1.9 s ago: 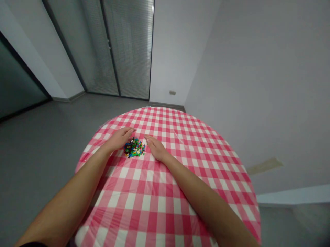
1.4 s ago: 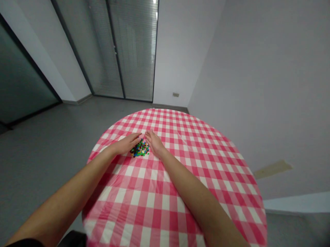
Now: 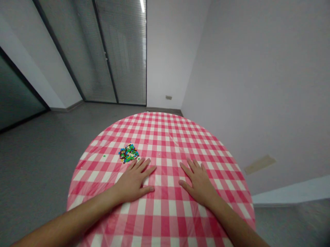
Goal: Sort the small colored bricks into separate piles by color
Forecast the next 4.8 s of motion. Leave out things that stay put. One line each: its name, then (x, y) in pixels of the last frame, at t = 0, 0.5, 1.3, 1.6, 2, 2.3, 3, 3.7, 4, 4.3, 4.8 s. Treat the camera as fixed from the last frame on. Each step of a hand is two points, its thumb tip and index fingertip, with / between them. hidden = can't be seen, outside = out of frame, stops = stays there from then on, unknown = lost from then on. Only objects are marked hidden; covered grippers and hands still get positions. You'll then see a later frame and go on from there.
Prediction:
right hand: (180, 180)/(180, 164) (179, 181)/(179, 165) (179, 181)/(179, 165) (179, 181)/(179, 165) (179, 181)/(179, 165) (179, 181)/(179, 165) (179, 181)/(179, 165) (179, 181)/(179, 165) (179, 180)/(180, 165) (185, 175)/(184, 164) (184, 151)/(181, 150)

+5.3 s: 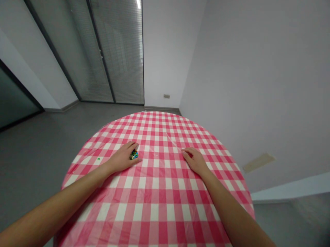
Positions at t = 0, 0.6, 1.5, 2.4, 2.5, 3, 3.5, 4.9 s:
pile of small colored bricks: (134, 154) (136, 153) (136, 157) (158, 171) (160, 173) (158, 172) (161, 173) (162, 174)
left hand: (141, 159)/(140, 145) (143, 156)/(140, 144) (140, 147)/(144, 145) (165, 158)/(171, 166) (168, 160)/(174, 169) (157, 149)/(162, 147) (168, 170)/(174, 156) (163, 162)/(166, 156)
right hand: (183, 151)/(181, 151) (184, 151)/(182, 151) (185, 151)/(183, 153) (185, 151)/(182, 154) (185, 151)/(183, 153) (184, 152)/(183, 153) (184, 152)/(182, 153) (183, 159)/(179, 158)

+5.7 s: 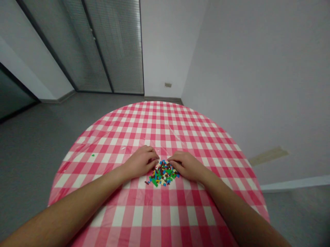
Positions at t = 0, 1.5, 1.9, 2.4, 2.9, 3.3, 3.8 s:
small blue brick: hidden (164, 161) (164, 161) (164, 161) (164, 161) (164, 161) (159, 156)
left hand: (159, 161)/(160, 163) (156, 165)/(160, 167) (153, 153)/(157, 154) (150, 148)/(152, 150) (153, 146)/(154, 148) (162, 162)/(165, 162) (159, 156)/(159, 157)
right hand: (170, 162)/(166, 165) (173, 153)/(169, 153) (173, 153)/(169, 153) (171, 155)/(168, 156) (174, 157)/(171, 158) (175, 156)/(172, 156) (171, 161)/(170, 163)

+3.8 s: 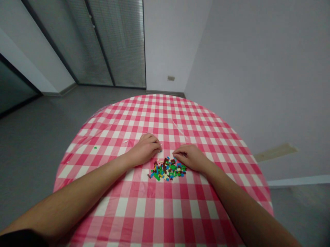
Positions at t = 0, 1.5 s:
small blue brick: (161, 150) (155, 143)
left hand: (161, 150)/(162, 151) (153, 143)/(151, 145)

